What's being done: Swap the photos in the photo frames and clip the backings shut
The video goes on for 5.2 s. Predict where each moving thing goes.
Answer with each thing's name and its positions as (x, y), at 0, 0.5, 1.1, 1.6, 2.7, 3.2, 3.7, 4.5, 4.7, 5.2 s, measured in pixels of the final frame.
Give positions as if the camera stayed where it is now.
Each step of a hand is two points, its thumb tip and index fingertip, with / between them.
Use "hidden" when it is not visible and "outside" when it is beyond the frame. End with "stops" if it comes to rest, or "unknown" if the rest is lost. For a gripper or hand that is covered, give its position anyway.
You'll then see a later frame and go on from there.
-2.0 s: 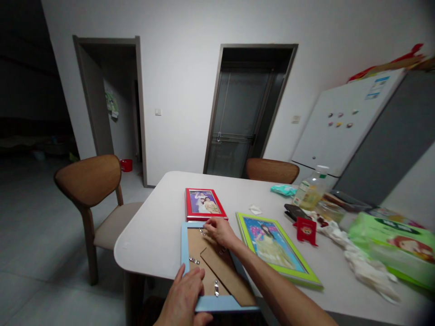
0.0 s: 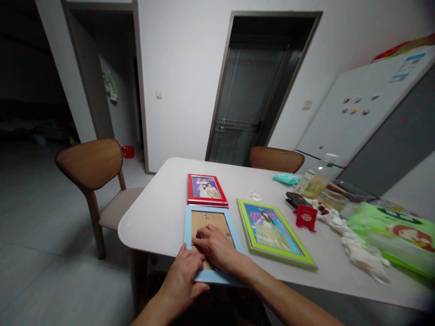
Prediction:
light blue photo frame: (211, 238) (212, 240) (212, 240) (212, 239) (250, 219) (281, 225) (268, 223) (275, 227) stops
red photo frame: (206, 188) (206, 188) (206, 188) (206, 188) (206, 188) (206, 188) (206, 188) (211, 203) (213, 211) (207, 238)
purple wedding photo: (206, 188) (206, 188) (206, 188) (206, 188) (206, 188) (206, 188) (206, 188) (211, 202) (211, 212) hidden
left hand: (206, 285)/(209, 268) (203, 284)/(207, 271) (202, 285)/(207, 272) (203, 285)/(208, 269) (253, 259)/(243, 244) (259, 246)/(261, 230) (220, 220)/(219, 205) (211, 222)/(213, 210) (204, 208)/(196, 195) (188, 238)/(183, 218)
right hand: (198, 249)/(196, 250) (224, 269)/(212, 271) (217, 269)/(213, 268) (221, 277)/(215, 277) (241, 228)/(230, 229) (300, 221)/(293, 218) (270, 213)/(267, 207) (230, 205)/(227, 201) (233, 217)/(227, 205) (193, 272)/(185, 258)

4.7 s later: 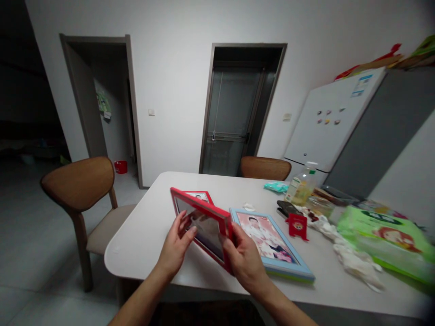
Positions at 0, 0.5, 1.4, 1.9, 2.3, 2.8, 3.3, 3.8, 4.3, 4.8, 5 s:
red photo frame: (203, 228) (199, 258) (198, 255) (198, 257) (197, 257) (197, 256) (197, 256) (198, 256) (201, 287) (200, 257) (201, 257)
brown backing board with stand: hidden (201, 255) (197, 256) (197, 256) (197, 256) (197, 256) (197, 256) (196, 255) (186, 244) (144, 250) (145, 253)
purple wedding photo: (201, 229) hidden hidden hidden hidden hidden hidden hidden hidden (200, 255) (200, 255)
left hand: (193, 227)/(186, 212) (180, 260)/(175, 237) (174, 260)/(174, 238) (174, 259)/(173, 240) (174, 260)/(175, 241) (174, 259)/(174, 243) (174, 259)/(175, 243) (174, 259)/(174, 242) (177, 244)/(178, 240) (132, 242)/(132, 246) (132, 245)/(131, 235)
right hand: (221, 235)/(215, 221) (184, 299)/(175, 283) (212, 243)/(210, 247) (179, 248)/(178, 250) (190, 234)/(188, 232) (207, 273)/(194, 268) (195, 277)/(192, 276) (201, 263)/(196, 244) (197, 249)/(192, 232) (219, 251)/(216, 235) (222, 248)/(219, 229)

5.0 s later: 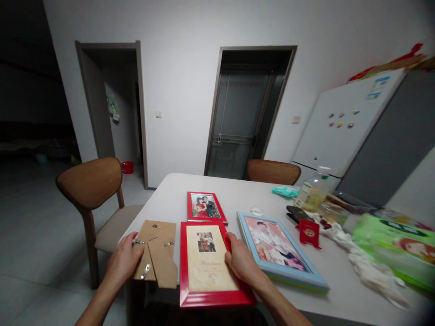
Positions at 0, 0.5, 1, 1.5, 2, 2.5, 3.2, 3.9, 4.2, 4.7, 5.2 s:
brown backing board with stand: (156, 253) (145, 251) (145, 251) (145, 251) (145, 251) (145, 251) (145, 251) (145, 251) (145, 251) (145, 251) (153, 251)
purple wedding photo: (209, 257) (206, 247) (173, 248) (178, 256) (180, 255) (180, 252) (190, 232) (218, 249) (211, 256) (207, 258) (207, 258)
left hand: (142, 244)/(140, 234) (222, 281)/(222, 251) (159, 260)/(158, 243) (158, 275)/(159, 259) (166, 288)/(180, 266) (171, 275)/(181, 261) (169, 239)/(173, 232) (183, 260)/(176, 242) (187, 286)/(187, 261) (179, 286)/(182, 263) (137, 274)/(149, 260)
right hand: (230, 251)/(227, 232) (223, 239)/(230, 221) (231, 252)/(225, 237) (228, 254)/(224, 244) (228, 255)/(224, 246) (219, 257)/(214, 241) (206, 245)/(200, 243) (230, 242)/(222, 226) (223, 246)/(216, 230) (222, 246)/(221, 241) (199, 256)/(194, 248)

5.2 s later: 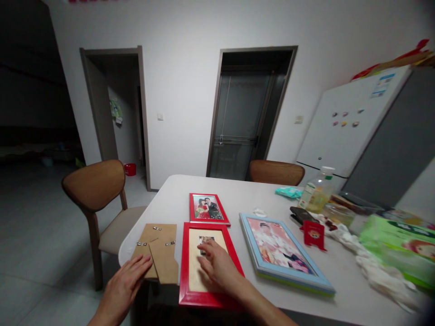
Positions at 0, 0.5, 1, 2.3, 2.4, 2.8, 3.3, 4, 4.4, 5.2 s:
brown backing board with stand: (155, 252) (199, 252) (209, 258) stops
left hand: (139, 276)/(151, 261) (186, 276)/(200, 261) (208, 294)/(216, 278) (201, 302)/(204, 286) (201, 301)/(204, 284) (205, 302)/(203, 270) (202, 303)/(202, 268) (197, 302)/(202, 275) (196, 301)/(201, 279) (200, 315)/(205, 280)
right hand: (201, 258)/(195, 249) (223, 243)/(216, 234) (222, 283)/(219, 258) (212, 276)/(207, 276) (209, 273)/(206, 275) (217, 295)/(213, 294) (222, 250)/(222, 252) (196, 252)/(193, 253) (195, 256)/(192, 258) (204, 224)/(205, 231)

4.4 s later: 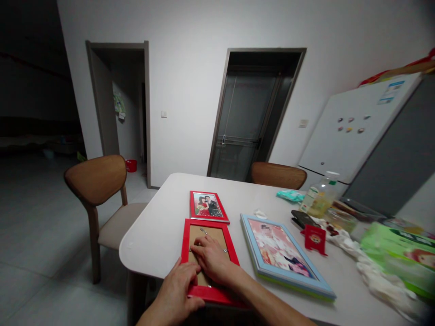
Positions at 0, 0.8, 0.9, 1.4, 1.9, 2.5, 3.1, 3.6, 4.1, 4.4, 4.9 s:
red photo frame: (211, 257) (209, 262) (211, 260) (218, 235) (280, 229) (280, 243) (284, 246) stops
red photo frame: (208, 206) (208, 206) (208, 206) (208, 206) (208, 206) (208, 206) (210, 239) (212, 238) (203, 239) (206, 244) (209, 249)
brown backing board with stand: (211, 255) (211, 255) (211, 255) (217, 231) hidden hidden hidden hidden hidden hidden hidden
purple wedding photo: hidden hidden hidden hidden (279, 229) (279, 242) (284, 245) stops
brown backing board with stand: hidden hidden hidden hidden hidden hidden hidden hidden (204, 236) (205, 243) (209, 247)
photo of couple in red dress and dark suit: (208, 205) (208, 205) (208, 205) (208, 205) (208, 205) (208, 205) (210, 237) (212, 234) hidden hidden hidden
left hand: (198, 299)/(203, 278) (201, 313)/(206, 279) (206, 313)/(211, 281) (215, 268)/(215, 254) (271, 247)/(255, 219) (236, 238)/(231, 222) (204, 269)/(202, 250) (211, 265)/(223, 250) (185, 249)/(178, 237) (187, 268)/(181, 248) (199, 284)/(199, 260)
right hand: (197, 254)/(193, 256) (206, 223)/(207, 230) (208, 225)/(207, 234) (227, 240)/(217, 240) (295, 233)/(290, 224) (295, 236)/(291, 227) (235, 249)/(229, 236) (238, 239)/(236, 223) (206, 258)/(206, 240) (209, 262)/(205, 249) (205, 269)/(197, 264)

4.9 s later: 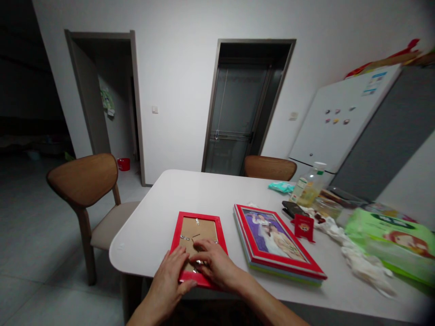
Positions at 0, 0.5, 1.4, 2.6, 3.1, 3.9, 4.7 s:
red photo frame: (200, 245) (201, 247) (201, 249) (202, 251) (204, 257) (203, 250) (209, 245)
brown backing board with stand: (200, 242) (200, 242) (200, 242) (200, 248) (199, 243) (157, 243) (145, 244)
photo of couple in red dress and dark suit: hidden hidden hidden hidden hidden (203, 249) (198, 230)
left hand: (192, 280)/(191, 256) (190, 288)/(191, 268) (190, 290)/(189, 274) (191, 292)/(193, 271) (190, 269)/(187, 245) (144, 242)/(144, 232) (199, 259)/(210, 239)
right hand: (197, 266)/(189, 261) (193, 263)/(189, 261) (192, 241)/(190, 243) (199, 254)/(199, 241) (207, 246)/(202, 231) (226, 246)/(223, 230) (218, 230)/(223, 212)

